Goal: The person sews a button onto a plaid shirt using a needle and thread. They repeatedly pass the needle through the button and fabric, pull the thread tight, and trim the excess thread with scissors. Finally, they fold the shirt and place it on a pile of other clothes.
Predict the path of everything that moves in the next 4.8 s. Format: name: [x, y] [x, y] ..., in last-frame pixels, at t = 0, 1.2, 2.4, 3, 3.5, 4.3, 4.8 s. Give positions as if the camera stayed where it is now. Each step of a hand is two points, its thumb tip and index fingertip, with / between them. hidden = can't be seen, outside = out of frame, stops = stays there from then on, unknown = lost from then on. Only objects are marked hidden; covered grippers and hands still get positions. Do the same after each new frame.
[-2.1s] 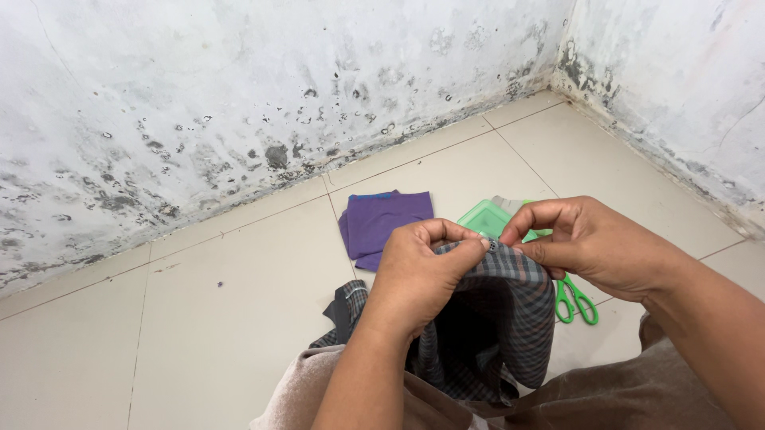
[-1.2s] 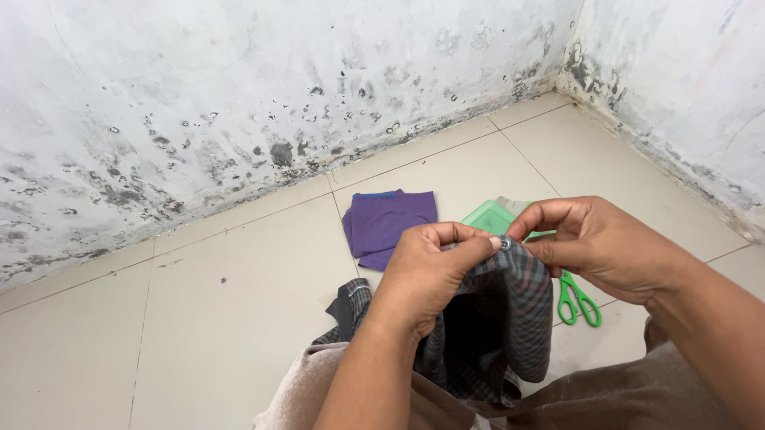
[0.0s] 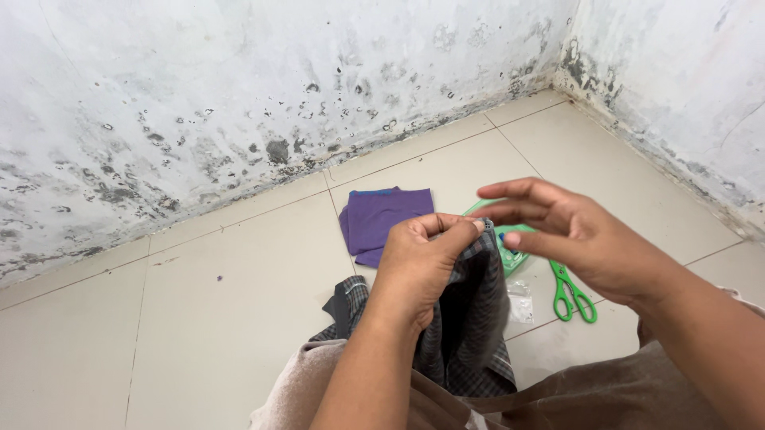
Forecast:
dark plaid shirt with button: [464, 311] [457, 313] [478, 303] [487, 301] [482, 299] [461, 307] [462, 306]
sewing needle with blue thread: hidden [557, 153] [491, 222] [499, 218] [499, 204] [541, 189] [490, 222]
left hand: [479, 223]/[480, 233] [456, 217]/[452, 222] [474, 229]/[470, 233] [487, 221]/[484, 224] [468, 222]/[469, 222] stops
right hand: [505, 238]/[482, 198] [569, 161]/[560, 160] [510, 234]/[494, 233] [503, 231]/[496, 233] [514, 205]/[510, 206] [561, 188]/[550, 176] [513, 232]/[505, 221]

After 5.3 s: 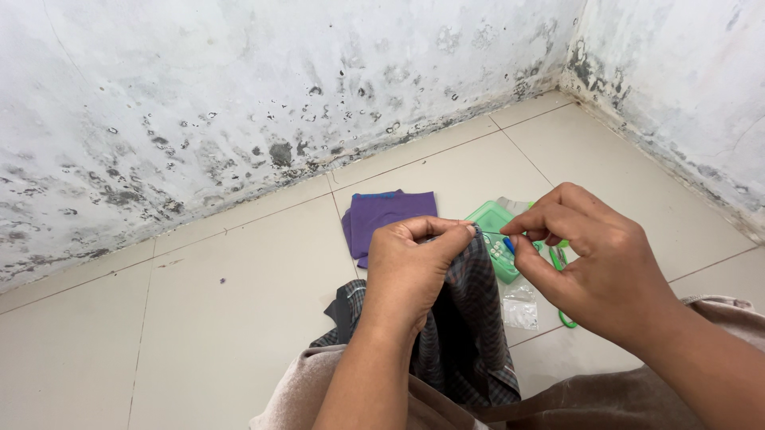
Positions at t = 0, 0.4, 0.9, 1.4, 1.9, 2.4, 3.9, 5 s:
dark plaid shirt with button: [465, 318] [468, 317] [482, 324] [490, 329] [497, 329] [502, 330] [494, 328] [478, 326]
sewing needle with blue thread: [494, 233] [495, 235] [497, 236] [489, 208] [498, 206] [512, 220] [586, 143] [505, 243]
left hand: [472, 225]/[471, 231] [475, 226]/[475, 229] [490, 228]/[483, 225] [506, 230]/[500, 218] [514, 243]/[513, 226] [524, 260]/[531, 237] [521, 261]/[521, 251] [490, 250]/[493, 243]
right hand: [519, 246]/[511, 234] [514, 248]/[509, 236] [514, 246]/[510, 241] [524, 229]/[508, 226] [536, 213]/[523, 208] [526, 219]/[519, 228] [594, 147]/[589, 152] [523, 243]/[510, 245]

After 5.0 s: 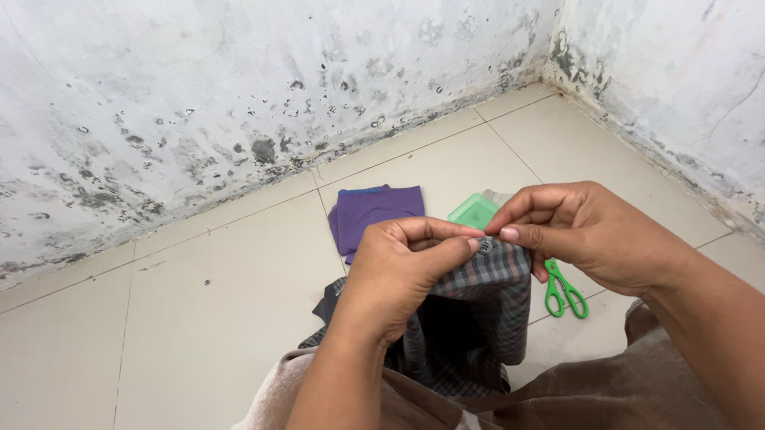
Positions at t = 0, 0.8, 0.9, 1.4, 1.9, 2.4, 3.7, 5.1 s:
sewing needle with blue thread: [489, 235] [493, 241] [493, 241] [497, 241] [496, 240] [495, 238] [499, 234] [474, 221]
left hand: [474, 243]/[477, 236] [478, 246]/[479, 241] [479, 246]/[480, 240] [482, 243]/[482, 239] [479, 244]/[479, 239] [477, 244]/[478, 239] [486, 239]/[485, 238] [464, 221]/[462, 222]
right hand: [507, 235]/[494, 238] [507, 239]/[497, 248] [506, 240]/[497, 248] [508, 236]/[500, 247] [511, 238]/[501, 248] [509, 235]/[499, 245] [511, 242]/[503, 233] [483, 222]/[494, 213]

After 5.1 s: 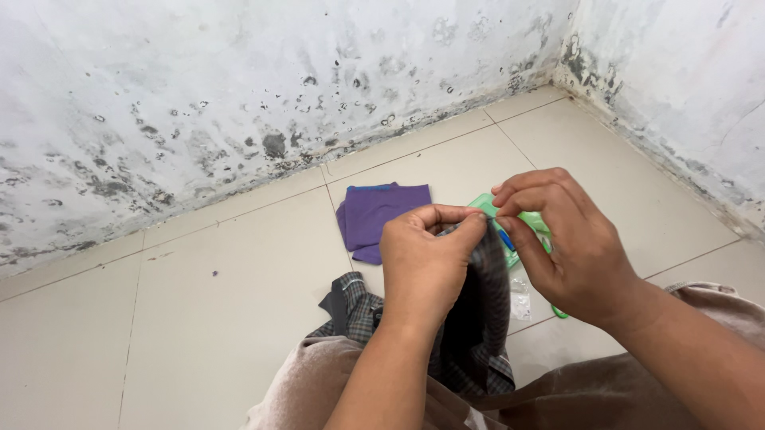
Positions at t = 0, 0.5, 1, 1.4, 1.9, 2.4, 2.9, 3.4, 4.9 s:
dark plaid shirt with button: [473, 317] [448, 309] [457, 309] [460, 309] [461, 310] [463, 311] [474, 324] [477, 315] [482, 316]
sewing needle with blue thread: [493, 217] [591, 138] [500, 211] [491, 215] [490, 220] [488, 225] [491, 222] [509, 202] [586, 149]
left hand: [480, 217]/[478, 219] [440, 203]/[438, 205] [457, 209]/[457, 209] [467, 213]/[469, 211] [470, 213]/[471, 211] [476, 226]/[471, 213] [488, 221]/[492, 205] [493, 231]/[510, 221] [489, 234]/[503, 220]
right hand: [501, 218]/[512, 210] [595, 149]/[593, 147] [515, 225]/[514, 213] [516, 223]/[509, 209] [511, 230]/[507, 218] [508, 240]/[500, 225] [505, 224]/[498, 223] [530, 205]/[513, 208] [594, 148]/[594, 169]

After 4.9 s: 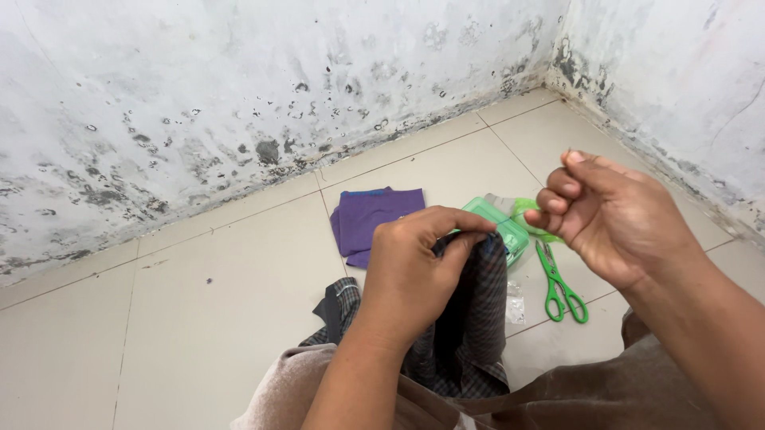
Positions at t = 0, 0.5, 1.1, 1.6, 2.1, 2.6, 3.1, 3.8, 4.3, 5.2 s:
dark plaid shirt with button: [469, 319] [463, 313] [467, 302] [474, 304] [441, 300] [451, 300] [473, 290] [473, 293] [471, 291] [467, 295]
sewing needle with blue thread: [569, 152] [624, 113] [495, 216] [483, 232] [564, 151] [505, 211] [492, 210] [482, 217] [480, 213] [472, 212]
left hand: [474, 237]/[487, 223] [471, 227]/[482, 211] [463, 214]/[465, 204] [432, 197]/[435, 191] [401, 194]/[401, 190] [435, 190]/[417, 186] [462, 211]/[449, 191] [468, 210]/[457, 190] [466, 208]/[457, 192] [455, 202]/[450, 191]
right hand: [577, 151]/[577, 171] [630, 119]/[624, 113] [504, 236]/[504, 222] [492, 252]/[488, 229] [576, 153]/[551, 138] [518, 219]/[499, 198] [508, 223]/[501, 210] [503, 226]/[500, 223] [497, 223]/[488, 210] [495, 232]/[484, 217]

